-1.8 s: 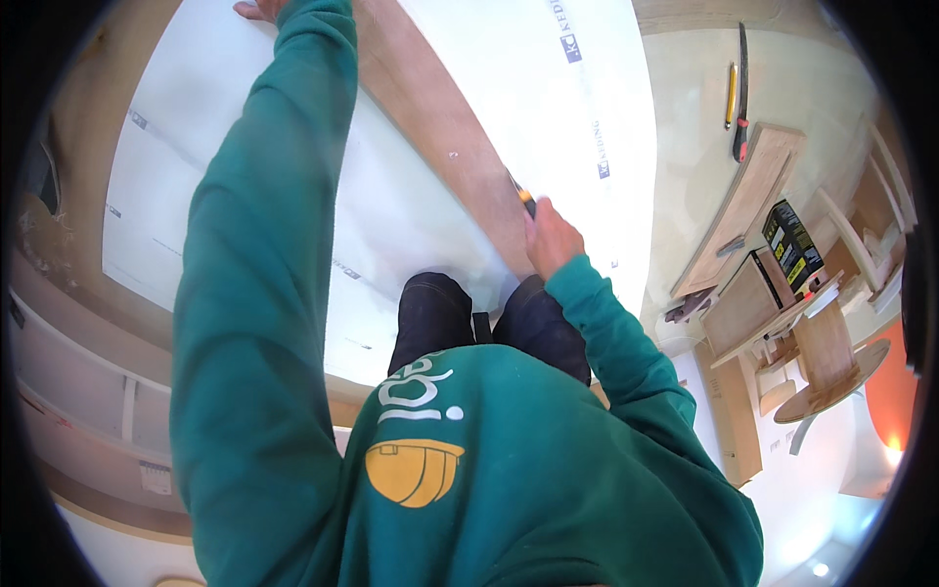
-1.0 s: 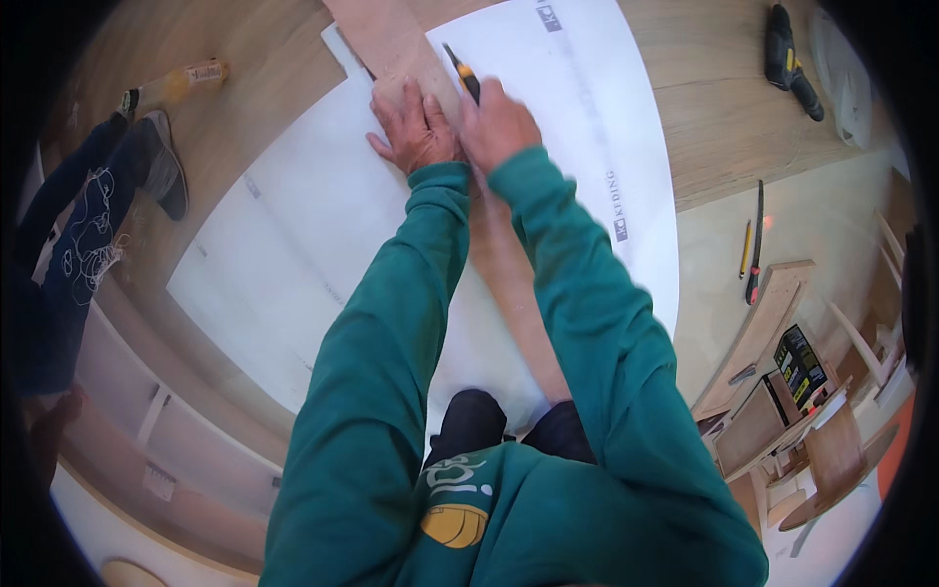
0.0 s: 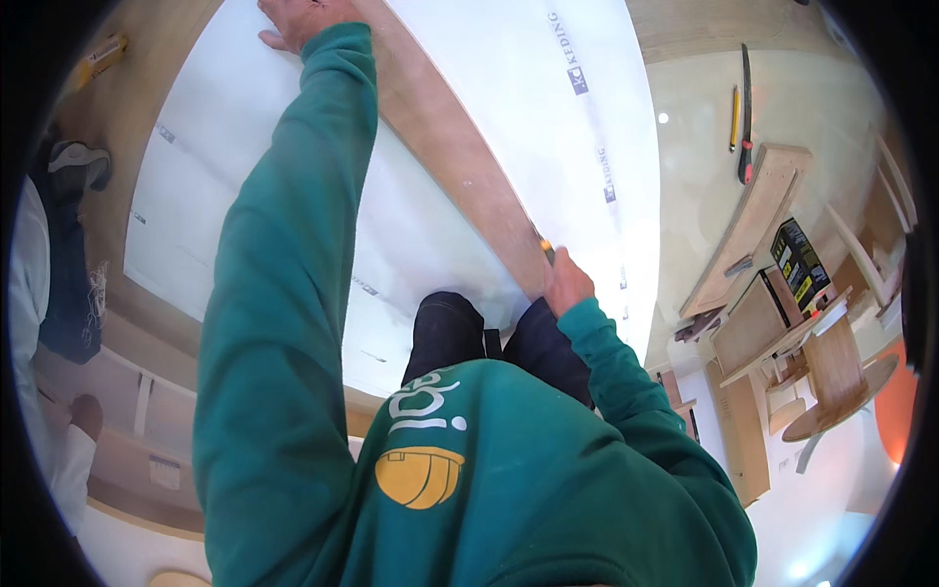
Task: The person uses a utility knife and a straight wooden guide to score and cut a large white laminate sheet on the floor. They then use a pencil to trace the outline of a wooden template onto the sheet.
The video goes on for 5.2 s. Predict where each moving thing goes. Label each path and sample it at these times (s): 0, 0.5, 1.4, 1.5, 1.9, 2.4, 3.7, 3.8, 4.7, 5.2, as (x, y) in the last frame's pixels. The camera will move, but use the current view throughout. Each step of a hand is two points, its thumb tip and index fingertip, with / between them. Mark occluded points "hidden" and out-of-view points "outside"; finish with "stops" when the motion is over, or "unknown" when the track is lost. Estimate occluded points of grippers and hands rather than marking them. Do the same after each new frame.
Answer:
yellow and black utility knife: (547, 249) (659, 76) outside outside outside (469, 12) (620, 344) (604, 334) (572, 365) (572, 365)
long straight wooden guide: (462, 161) (444, 138) (449, 137) (451, 146) (449, 145) (446, 142) (508, 202) stops
long white laminate strip: (602, 183) (573, 114) (600, 125) stops
right hand: (546, 262)/(556, 258) (632, 93)/(651, 87) outside outside outside (484, 43)/(501, 46) (597, 339)/(605, 335) (590, 337)/(599, 332) (530, 339)/(537, 333) (517, 341)/(521, 339)

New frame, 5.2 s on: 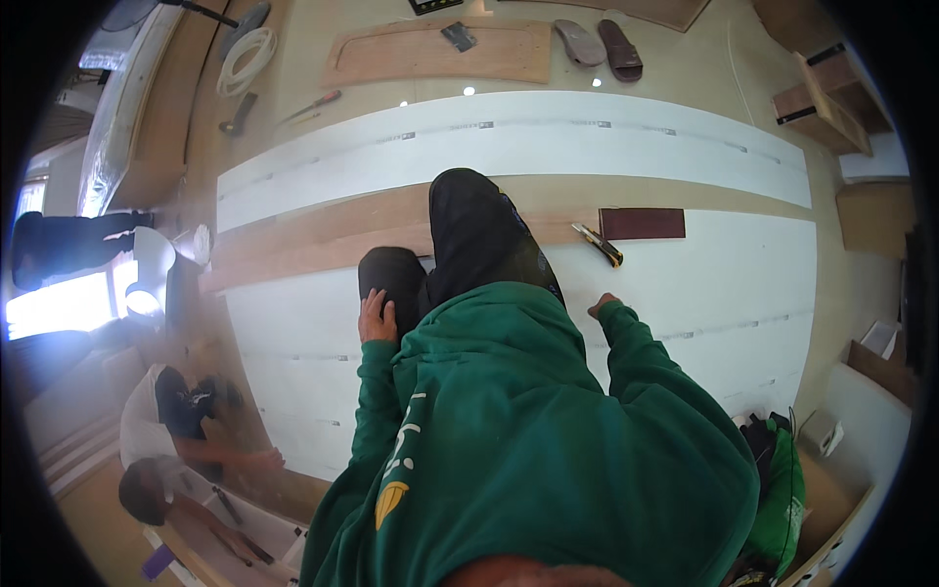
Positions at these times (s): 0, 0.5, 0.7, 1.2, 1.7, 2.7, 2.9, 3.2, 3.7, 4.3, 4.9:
wooden template with rounded recess: (437, 53) (437, 53) (437, 53) (437, 53) (437, 53) (456, 163) (442, 157) (418, 148) (402, 166) (393, 173) (401, 162)
small dark sandpaper piece: (459, 37) (459, 37) (459, 37) (472, 51) (586, 87) stops
left hand: (389, 304)/(381, 292) (378, 276)/(373, 268) (377, 272)/(369, 263) (377, 272)/(375, 268) (371, 274)/(369, 271) (402, 186)/(414, 185) (383, 186)/(397, 182) (355, 176)/(373, 171) (366, 189)/(357, 210) (343, 196)/(333, 223) (347, 190)/(336, 214)
right hand: (586, 311)/(600, 306) (542, 192)/(550, 189) (505, 117)/(517, 111) (480, 68)/(489, 48) (513, 97)/(513, 73) (517, 225)/(506, 183) (532, 180)/(539, 138) (519, 123)/(529, 115) (504, 123)/(518, 122) (509, 142)/(525, 140) (520, 137)/(539, 139)

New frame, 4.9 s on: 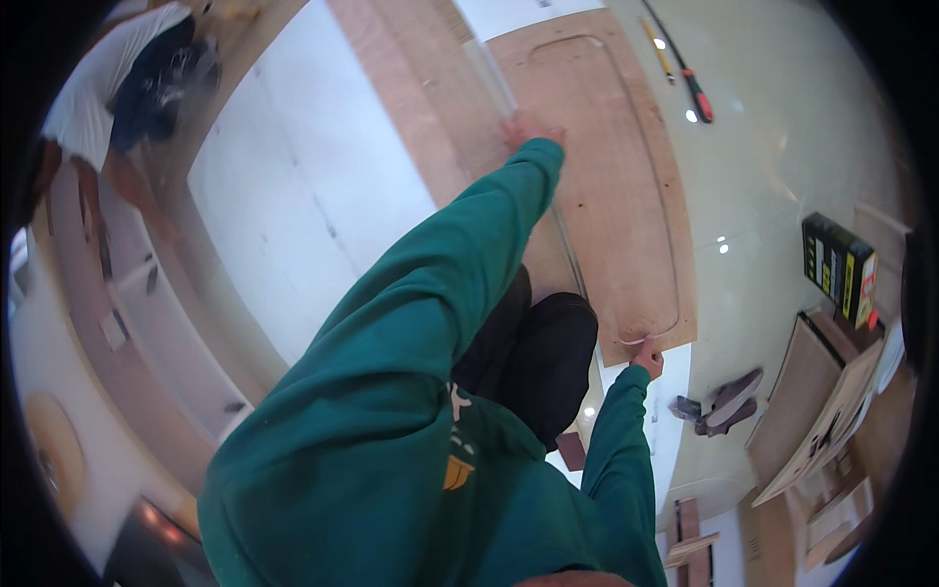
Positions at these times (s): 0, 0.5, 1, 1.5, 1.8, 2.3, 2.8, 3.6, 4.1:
long white laminate strip: (668, 404) (668, 404) (668, 404) (668, 404) (668, 404) (668, 404) (668, 404) (655, 316) (667, 329)
wooden template with rounded recess: (609, 176) (589, 185) (579, 178) (567, 182) (572, 183) (697, 274) (654, 189) (633, 215) (633, 215)
left hand: (556, 132)/(515, 120) (526, 103)/(497, 109) (512, 89)/(490, 92) (508, 113)/(492, 102) (498, 108)/(503, 92) (517, 81)/(495, 91) (460, 282)/(460, 254) (485, 307)/(479, 281) (479, 301)/(474, 276)
right hand: (648, 334)/(647, 345) (638, 343)/(638, 343) (620, 339)/(621, 341) (610, 345)/(614, 345) (640, 342)/(636, 343) (763, 412)/(753, 396) (714, 333)/(726, 322) (590, 318)/(596, 315) (597, 330)/(603, 330)

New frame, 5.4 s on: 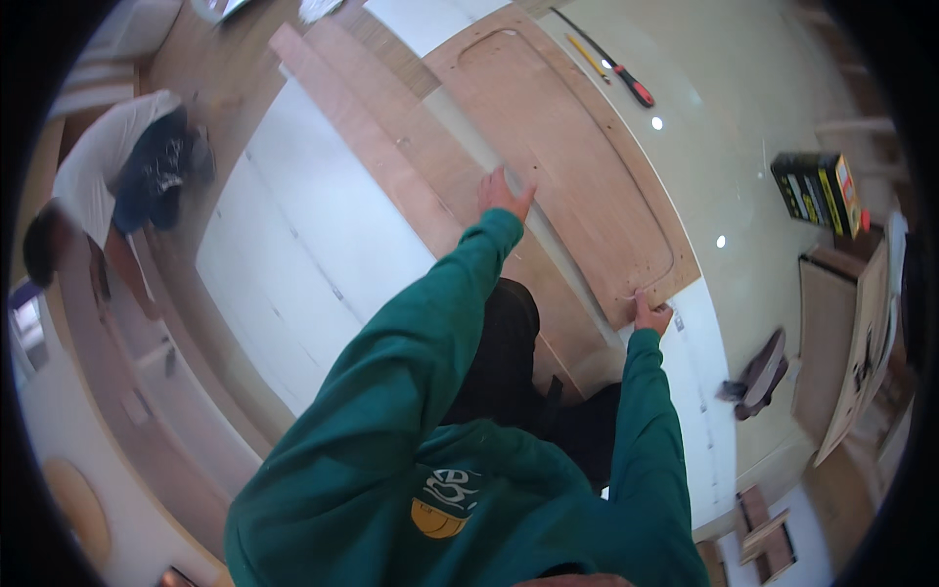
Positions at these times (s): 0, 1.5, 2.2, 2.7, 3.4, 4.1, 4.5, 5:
long straight wooden guide: (425, 213) (425, 213) (425, 213) (425, 213) (517, 317) (531, 320) (520, 384) (531, 383)
wooden template with rounded recess: (572, 161) (585, 177) (567, 165) (588, 165) stops
left hand: (534, 189)/(499, 167) (500, 141)/(465, 117) (507, 147)/(467, 121) (459, 241)/(444, 218) (435, 283)/(444, 245) (462, 281)/(493, 250) (484, 375)/(518, 361) (477, 362)/(511, 355)
right hand: (638, 290)/(656, 299) (638, 298)/(672, 302) (638, 302)/(668, 305) (658, 419)/(670, 419) (558, 409)/(591, 393) (557, 412)/(586, 395) (563, 474)/(590, 463) (594, 492)/(606, 490)

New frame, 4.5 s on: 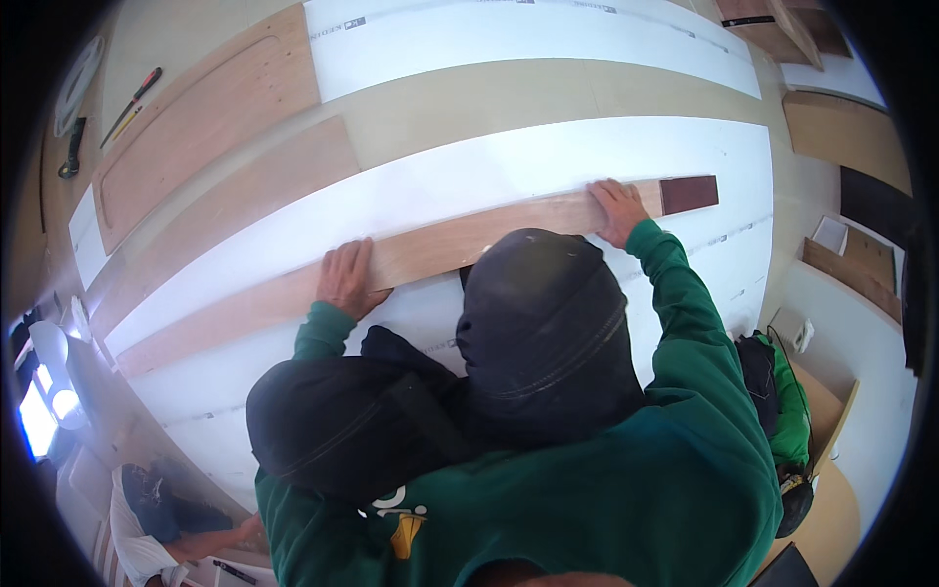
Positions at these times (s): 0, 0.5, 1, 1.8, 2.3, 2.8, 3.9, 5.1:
long straight wooden guide: (448, 245) (464, 231) (421, 267) (412, 274) (413, 298) stops
long white laminate strip: (374, 32) (374, 32) (374, 32) (374, 32) (374, 24) (376, 37) (390, 26) (620, 34)
wooden template with rounded recess: (205, 125) (205, 125) (205, 125) (205, 125) (205, 125) (205, 125) (205, 125) (330, 76)
left hand: (376, 290)/(359, 241) (359, 292)/(351, 248) (396, 299)/(377, 260) (360, 285)/(340, 272) (314, 258)/(299, 250) (299, 263)/(285, 258) (303, 254)/(290, 250) (181, 222)/(167, 222)
right hand: (594, 226)/(587, 181) (647, 193)/(651, 176) (444, 159)/(431, 140) (348, 157)/(336, 121) (375, 96)/(371, 68) (385, 96)/(383, 86) (510, 41)/(502, 45) (524, 64)/(549, 56)

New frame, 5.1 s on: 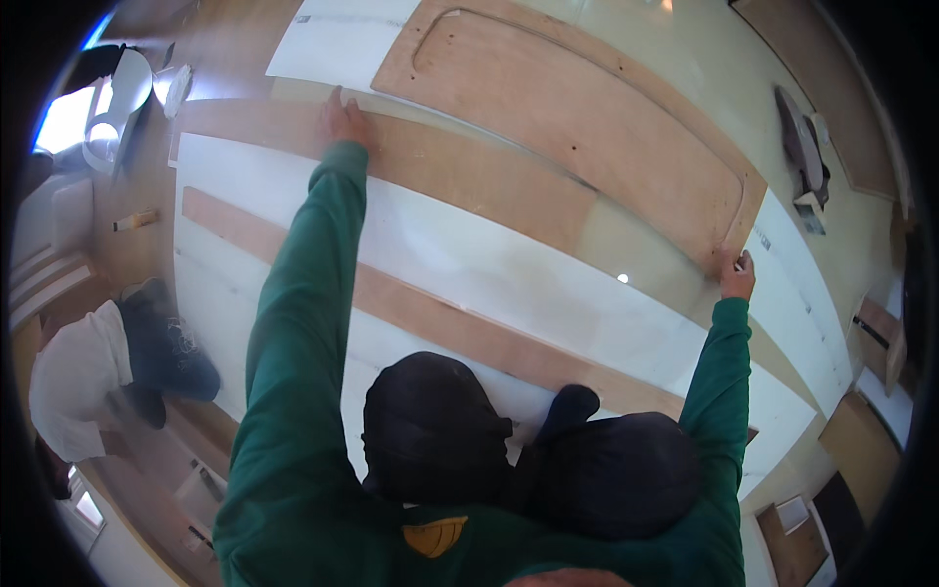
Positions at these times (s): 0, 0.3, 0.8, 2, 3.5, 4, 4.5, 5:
wooden template with rounded recess: (594, 117) (581, 98) (515, 69) (442, 54) (369, 36) (367, 38) (367, 39) (376, 45)
left hand: (363, 103)/(347, 90) (352, 93)/(341, 80) (354, 91)/(329, 86) (329, 89)/(299, 80) (288, 88)/(276, 75) stops
right hand: (721, 248)/(737, 252) (727, 237)/(735, 242) (698, 191)/(708, 197) (659, 177)/(682, 192) (677, 190)/(688, 206) (677, 191)/(686, 207) (674, 199)/(681, 210) (670, 202)/(678, 213)

